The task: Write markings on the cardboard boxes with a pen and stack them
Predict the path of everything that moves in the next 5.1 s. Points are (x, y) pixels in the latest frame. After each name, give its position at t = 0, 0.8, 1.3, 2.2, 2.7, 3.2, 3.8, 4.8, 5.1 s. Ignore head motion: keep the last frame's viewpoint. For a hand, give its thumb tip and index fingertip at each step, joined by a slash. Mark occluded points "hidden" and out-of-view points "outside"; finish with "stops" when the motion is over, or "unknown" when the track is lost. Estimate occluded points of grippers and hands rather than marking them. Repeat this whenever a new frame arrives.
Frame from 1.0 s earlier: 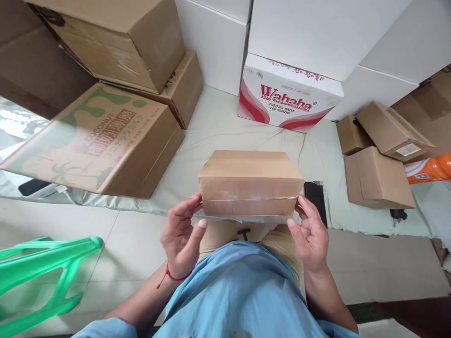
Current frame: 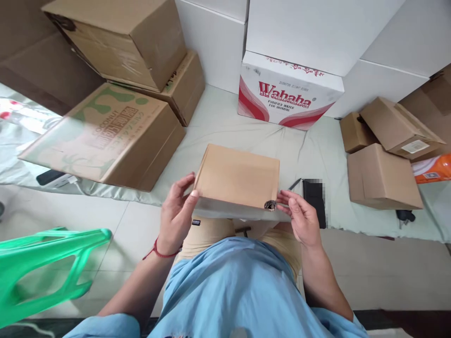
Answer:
small plain cardboard box with a black corner mark: (237, 178) (236, 176) (235, 176) (235, 176) (235, 175) (235, 175) (229, 173) (234, 191) (245, 190)
pen with a black grip: (294, 185) (308, 180) (304, 202) (300, 202) (305, 203) (290, 210) (273, 180) stops
left hand: (199, 194)/(192, 176) (257, 207)/(269, 185) (261, 206)/(273, 182) unknown
right hand: (291, 199)/(282, 192) (303, 180)/(303, 180) (291, 203)/(291, 203) (291, 203)/(287, 202) (296, 204)/(293, 203) (282, 212)/(280, 208) (287, 203)/(274, 187) (304, 212)/(329, 207) (303, 212)/(325, 210)

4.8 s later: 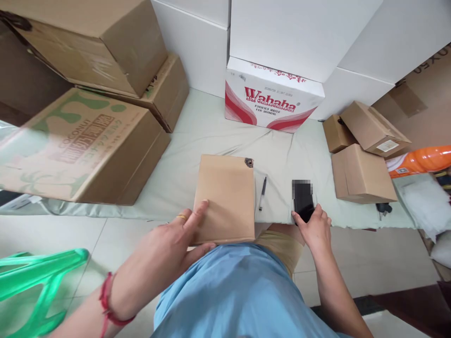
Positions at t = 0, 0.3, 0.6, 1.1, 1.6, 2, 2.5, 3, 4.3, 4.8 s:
small plain cardboard box with a black corner mark: (225, 198) (236, 196) (237, 196) (234, 195) (234, 195) (234, 195) (234, 195) (234, 195) (242, 208) (245, 200)
black smartphone: (303, 201) (303, 200) (303, 201) (289, 191) (258, 180) (258, 180) (297, 195) (284, 199) stops
left hand: (211, 237)/(210, 203) (230, 232)/(225, 206) (236, 209)/(236, 198) (248, 199)/(251, 188) (239, 196)/(249, 183) (239, 196)/(247, 183) (241, 194)/(246, 185) (201, 200)/(205, 193) (240, 251)/(272, 242) (257, 242)/(275, 233)
right hand: (295, 212)/(318, 205) (294, 212)/(314, 208) (295, 215)/(314, 208) (279, 208)/(297, 187) (241, 203)/(276, 177) (241, 202)/(276, 175) (286, 205)/(307, 196) (283, 207)/(285, 199) (272, 226)/(262, 208) unknown

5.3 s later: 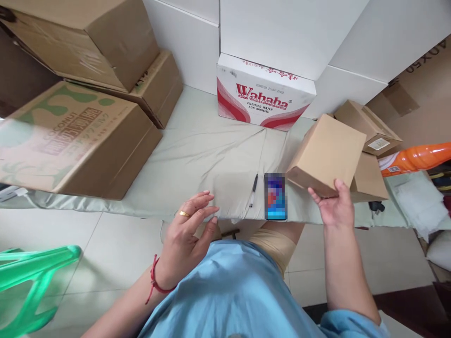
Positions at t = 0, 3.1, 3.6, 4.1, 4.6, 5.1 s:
small plain cardboard box with a black corner mark: (326, 157) (318, 125) stops
taped brown cardboard box with a dented corner: (86, 40) (172, 160) (217, 176) (234, 166) (231, 168) (212, 162)
left hand: (212, 217)/(220, 213) (190, 176)/(126, 126) (185, 200)/(152, 169) (199, 218)/(203, 186) (182, 189)/(188, 171) (165, 177)/(168, 175)
right hand: (334, 180)/(333, 176) (311, 171)/(312, 171) (285, 178)/(283, 178) (267, 166)/(265, 170) (265, 168)/(264, 171) (232, 197)/(231, 158)

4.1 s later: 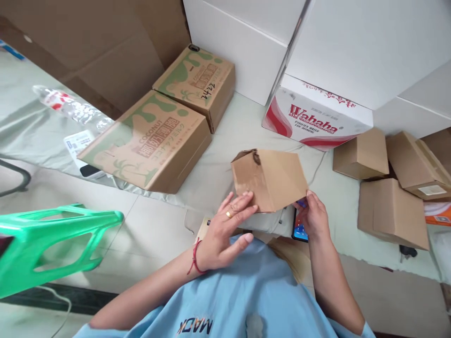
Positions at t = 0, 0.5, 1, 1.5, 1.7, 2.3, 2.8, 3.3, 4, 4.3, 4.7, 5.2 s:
taped brown cardboard box with a dented corner: (270, 179) (267, 178) (258, 168) (263, 171) (264, 180) (277, 179) (267, 172) (273, 170) (260, 176) (254, 177) (267, 187) (284, 195)
left hand: (250, 235)/(258, 207) (239, 205)/(243, 187) (219, 185)/(219, 182) (203, 176)/(213, 178) (214, 177)/(221, 173) (258, 207)/(273, 178) (233, 178)/(229, 165) (232, 192)/(231, 177) (224, 187)/(222, 178) (212, 185)/(211, 179) (205, 207)/(219, 197) (269, 251)/(289, 223)
right hand: (307, 191)/(301, 191) (305, 192)/(300, 192) (280, 222)/(293, 192) (297, 209)/(310, 181) (300, 204)/(306, 180) (314, 200)/(316, 187) (305, 203)/(303, 191) (300, 195)/(298, 190) (292, 215)/(295, 193) (281, 232)/(286, 208) (302, 217)/(309, 191) (316, 205)/(327, 185)

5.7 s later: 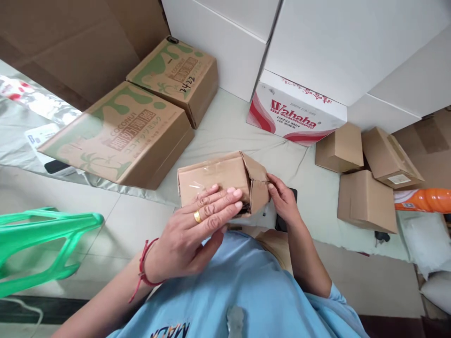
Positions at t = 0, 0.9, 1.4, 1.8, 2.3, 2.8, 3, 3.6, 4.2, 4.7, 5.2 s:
taped brown cardboard box with a dented corner: (223, 186) (257, 169) (259, 162) (261, 167) (262, 167) (261, 166) (260, 166) (261, 165) (261, 166) (261, 170) (261, 170)
pen with a black grip: hidden hidden (333, 201) (342, 195) (341, 187) (337, 178) (327, 173) (332, 167) (327, 176) (348, 205) (333, 216)
left hand: (221, 226)/(248, 205) (269, 191)/(285, 191) (261, 185)/(274, 167) (267, 191)/(267, 178) (268, 192)/(261, 185) (263, 191)/(274, 180) (264, 191)/(274, 179) (265, 191)/(274, 180) (265, 192)/(275, 179) (178, 182)/(231, 181) (194, 204)/(193, 199)
right hand: (270, 185)/(266, 175) (278, 208)/(274, 203) (337, 197)/(326, 197) (348, 187)/(340, 194) (335, 188)/(337, 181) (328, 171)/(319, 179) (315, 168)/(308, 175) (317, 160)/(312, 168) (308, 170)/(305, 176) (338, 195)/(336, 200) (327, 211)/(325, 209)

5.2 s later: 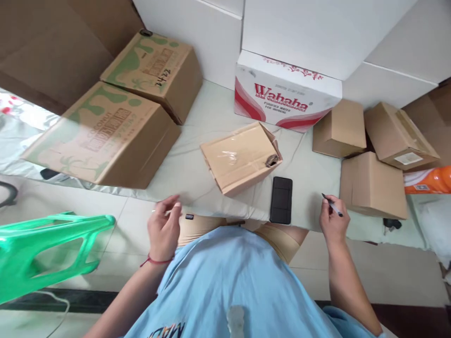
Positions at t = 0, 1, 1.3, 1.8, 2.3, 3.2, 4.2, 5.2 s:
pen with a black grip: (332, 205) (313, 196) (312, 194) (312, 194) (312, 194) (312, 194) (312, 194) (309, 191)
black smartphone: (281, 200) (281, 200) (283, 200) (285, 198) (285, 198) (284, 178) (294, 186) (270, 198)
left hand: (181, 200)/(182, 195) (172, 215)/(168, 221) (185, 194)/(188, 198) (212, 189)/(214, 191) (213, 190)/(215, 192) (213, 193)/(216, 195) (201, 184)/(202, 186) (217, 209)/(185, 157)
right hand: (326, 200)/(325, 198) (323, 201)/(320, 188) (282, 212)/(297, 198) (274, 213)/(292, 205) (277, 213)/(295, 199) (267, 201)/(309, 175) (281, 195)/(301, 187) (307, 197)/(306, 197)

